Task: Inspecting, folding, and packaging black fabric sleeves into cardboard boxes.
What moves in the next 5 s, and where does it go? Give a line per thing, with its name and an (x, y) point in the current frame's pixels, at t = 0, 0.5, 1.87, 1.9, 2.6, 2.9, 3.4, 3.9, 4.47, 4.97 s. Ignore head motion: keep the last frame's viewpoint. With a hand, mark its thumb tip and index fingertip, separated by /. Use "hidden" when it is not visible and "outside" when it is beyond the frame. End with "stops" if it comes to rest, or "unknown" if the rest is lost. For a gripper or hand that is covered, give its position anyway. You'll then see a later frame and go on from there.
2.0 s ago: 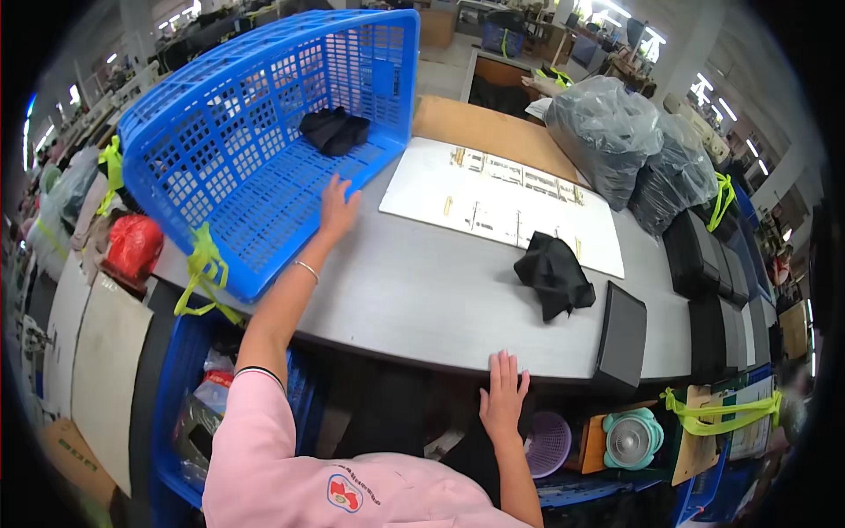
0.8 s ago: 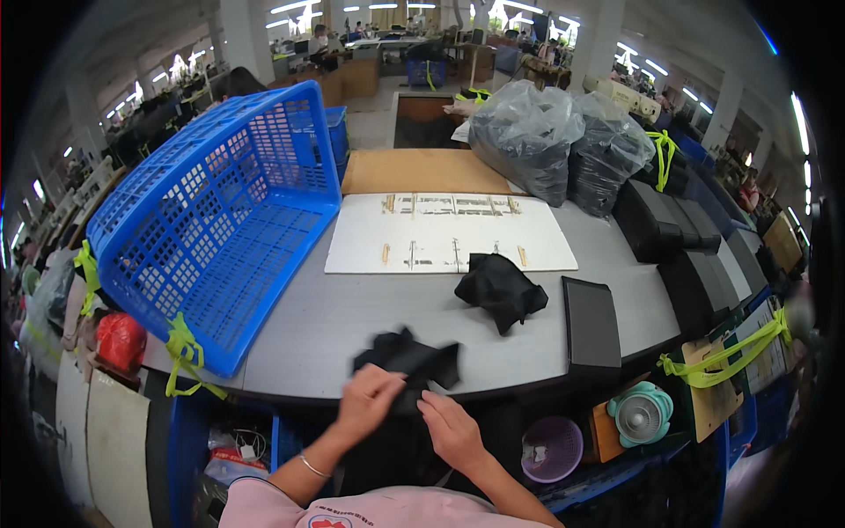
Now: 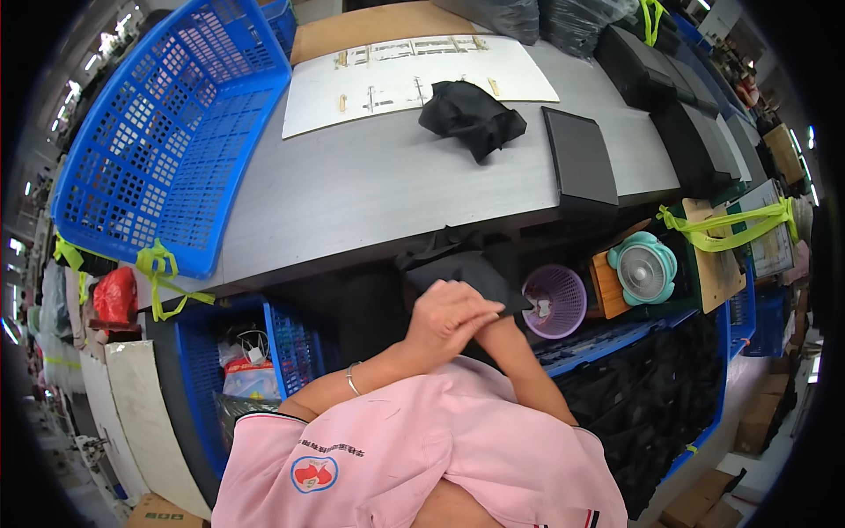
black fabric sleeve: (462, 269) (489, 280) (495, 262) (500, 260) (455, 226) (398, 226) (433, 266) (470, 352) (381, 272) (386, 279)
left hand: (488, 315)/(498, 305) (503, 373)/(508, 362) (461, 275)/(443, 237) (475, 292)/(454, 245) (411, 200)/(419, 199) (357, 175)/(363, 177) (407, 221)/(410, 231) (451, 338)/(472, 328) (407, 274)/(413, 253) (412, 259)/(407, 222)
right hand: (459, 284)/(456, 267) (495, 219)/(486, 203) (465, 261)/(460, 232) (470, 255)/(468, 227) (418, 261)/(419, 247) (449, 304)/(454, 269) (469, 257)/(461, 247) (406, 286)/(412, 287) (436, 295)/(435, 291) (471, 271)/(461, 270)

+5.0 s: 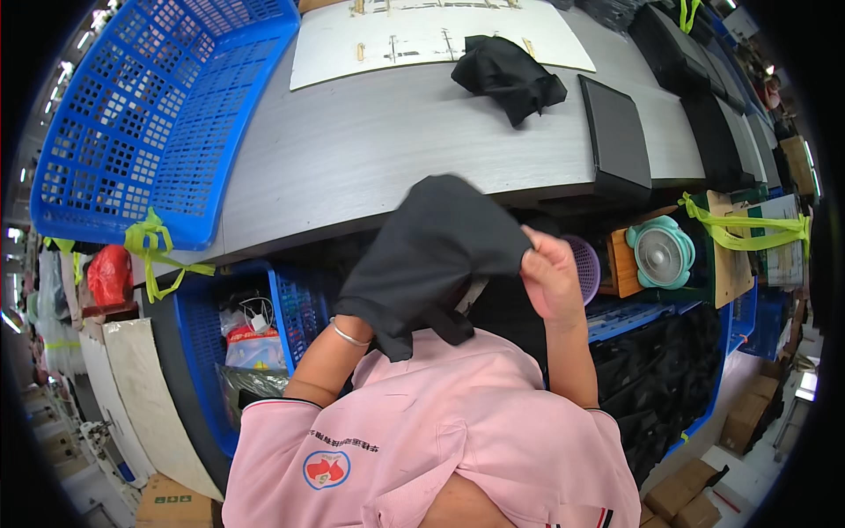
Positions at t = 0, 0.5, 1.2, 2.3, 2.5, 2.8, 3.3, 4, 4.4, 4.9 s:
black fabric sleeve: (429, 257) (425, 241) (414, 193) (417, 112) (414, 121) (426, 123) (441, 124) (450, 125) stops
dark gray stiff insert sheet: (615, 131) (615, 131) (615, 131) (615, 131) (615, 131) (615, 131) (615, 131) (628, 117) (634, 119) (475, 235)
left hand: (452, 232)/(447, 188) (462, 245)/(465, 199) (375, 223)/(394, 212) (429, 182)/(428, 169) (412, 178)/(411, 167) (384, 176)/(371, 155) (393, 178)/(377, 160) (455, 225)/(449, 199) (496, 240)/(496, 196) (482, 235)/(480, 201)
right hand: (521, 253)/(508, 250) (492, 236)/(519, 196) (510, 181)/(515, 184) (432, 182)/(437, 177) (433, 192)/(438, 182) (481, 159)/(486, 158) (477, 165)/(493, 169) (616, 151)/(615, 159) (605, 185)/(607, 189) (517, 293)/(520, 283)

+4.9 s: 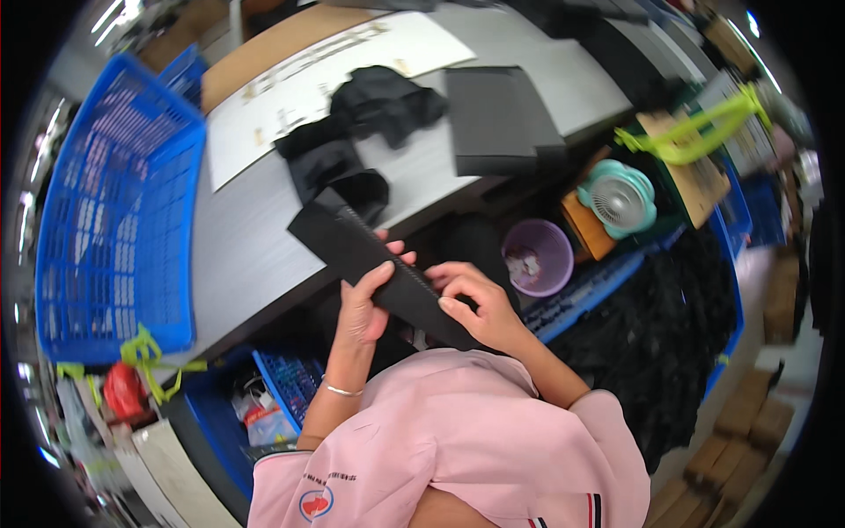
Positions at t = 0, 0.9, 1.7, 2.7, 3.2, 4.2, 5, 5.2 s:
black fabric sleeve: (330, 169) (351, 184) (371, 201) (347, 201) (365, 202) (350, 259) (382, 271) (395, 274)
dark gray stiff insert sheet: (376, 271) hidden (404, 282) hidden hidden hidden hidden hidden
left hand: (386, 267)/(383, 235) (389, 264)/(409, 232) (368, 287)/(334, 250) (322, 297)/(316, 276) (379, 279)/(391, 280) (341, 282)/(346, 273) (367, 286)/(368, 276) (374, 290)/(376, 281)
right hand: (443, 307)/(443, 296) (398, 259)/(393, 249) (397, 214)/(383, 199) (380, 249)/(374, 227) (369, 275)/(356, 245) (402, 321)/(394, 321) (438, 270)/(438, 216) (458, 289)/(475, 271)

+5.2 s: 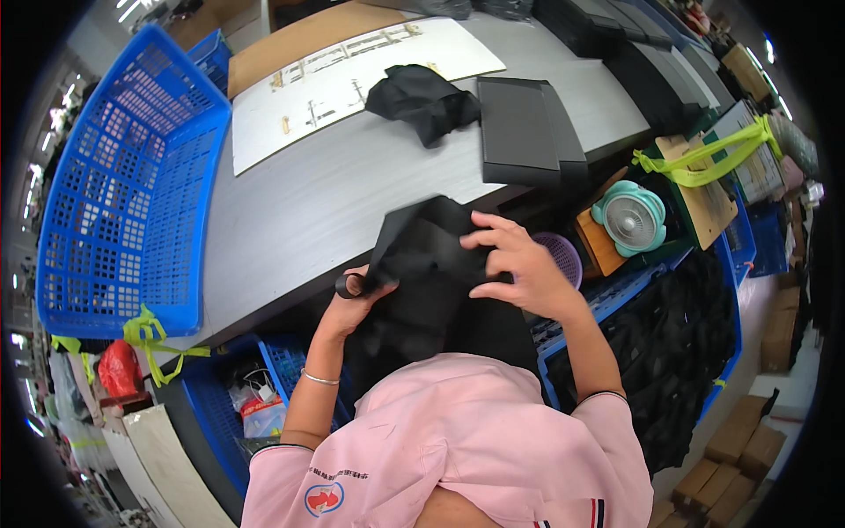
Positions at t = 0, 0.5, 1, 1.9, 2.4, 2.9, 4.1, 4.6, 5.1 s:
black fabric sleeve: (422, 271) (477, 268) (535, 294) hidden hidden hidden hidden hidden hidden
black fabric sleeve: (421, 102) (421, 102) (421, 102) (419, 103) (420, 197) (475, 232) (488, 259) (402, 243) (435, 295)
left hand: (399, 285)/(400, 276) (451, 278)/(457, 261) (514, 323)/(517, 303) (404, 135)/(411, 110) (411, 216)/(398, 191) (422, 246)/(424, 221) (460, 241)/(468, 236) (362, 171)/(370, 170) (403, 225)/(425, 232)
right hand: (486, 291)/(505, 274) (501, 283)/(507, 292) (558, 297)/(568, 310) (670, 332)/(686, 325) (453, 220)/(458, 209) (450, 275)/(454, 270) (460, 248)/(452, 229) (466, 326)/(464, 316) (463, 252)/(460, 263)

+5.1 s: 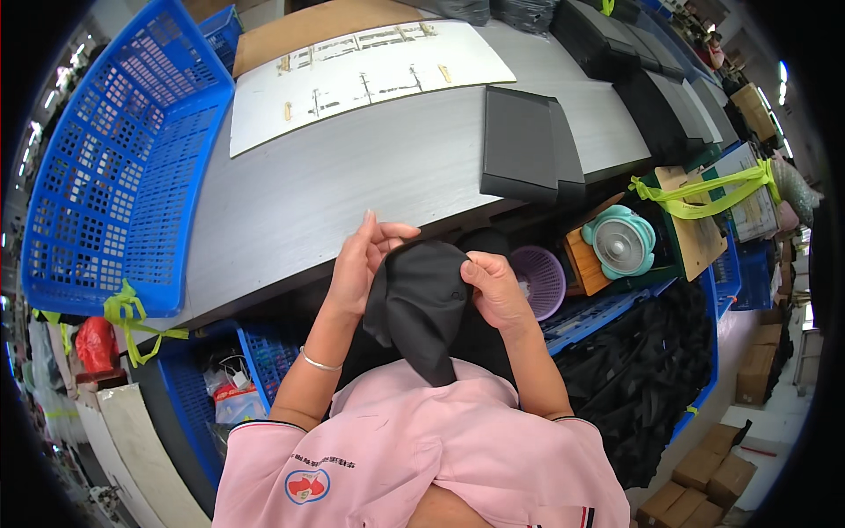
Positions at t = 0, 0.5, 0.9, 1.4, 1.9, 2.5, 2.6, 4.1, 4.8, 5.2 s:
black fabric sleeve: (420, 304) (445, 360) (395, 274) (423, 300) (404, 268) (411, 145) (411, 145) (410, 128) (418, 136) (418, 136)
left hand: (394, 230)/(415, 239) (483, 338)/(494, 321) (432, 266)/(435, 251) (425, 292)/(436, 272) (446, 254)/(454, 222) (372, 242)/(371, 227) (364, 243)/(363, 228) (372, 173)/(371, 156) (389, 193)/(372, 166) (412, 231)/(404, 207)
right hand: (452, 263)/(448, 273) (368, 317)/(378, 325) (479, 255)/(469, 250) (468, 214)/(462, 223) (445, 253)/(454, 220) (469, 151)/(484, 128) (474, 158)/(489, 135) (410, 190)/(412, 175) (493, 158)/(510, 151) (491, 166)/(528, 151)

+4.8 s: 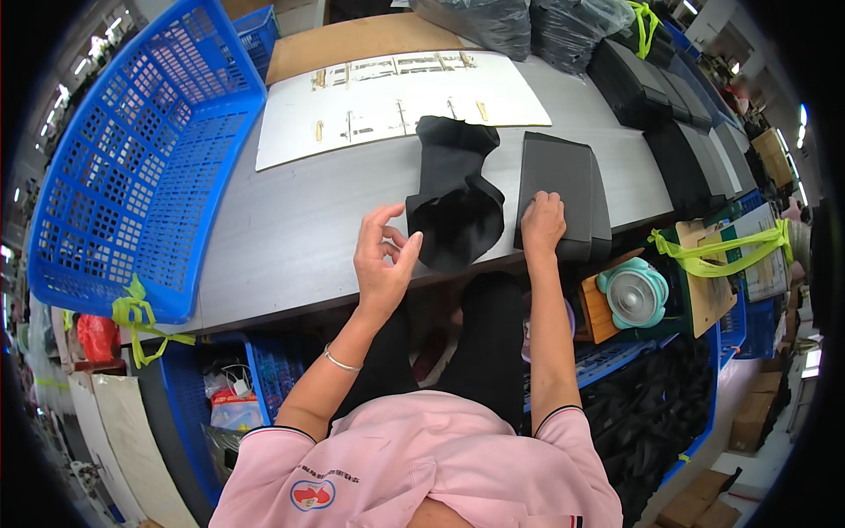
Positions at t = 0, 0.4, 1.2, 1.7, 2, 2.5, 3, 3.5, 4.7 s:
black fabric sleeve: (454, 193) (454, 193) (454, 193) (454, 193) (460, 191) (494, 244) (497, 261) (493, 262) (450, 235)
dark gray stiff insert sheet: (557, 189) (557, 189) (456, 301) (461, 302) (463, 280) (476, 301) (489, 322) (478, 327) hidden
left hand: (417, 239)/(403, 210) (436, 279)/(430, 255) (452, 338)/(483, 290) (430, 281)/(423, 258) (426, 235)/(441, 217) (469, 332)/(482, 290) (458, 320)/(465, 279) (458, 321)/(475, 287) (439, 310)/(446, 306)
right hand: (520, 205)/(538, 199) (518, 213)/(555, 202) (474, 384)/(472, 379) (477, 352)/(479, 327) (480, 328)/(484, 291) (495, 272)/(491, 250) (517, 268)/(501, 246) (509, 275)/(491, 255) (424, 287)/(428, 264)

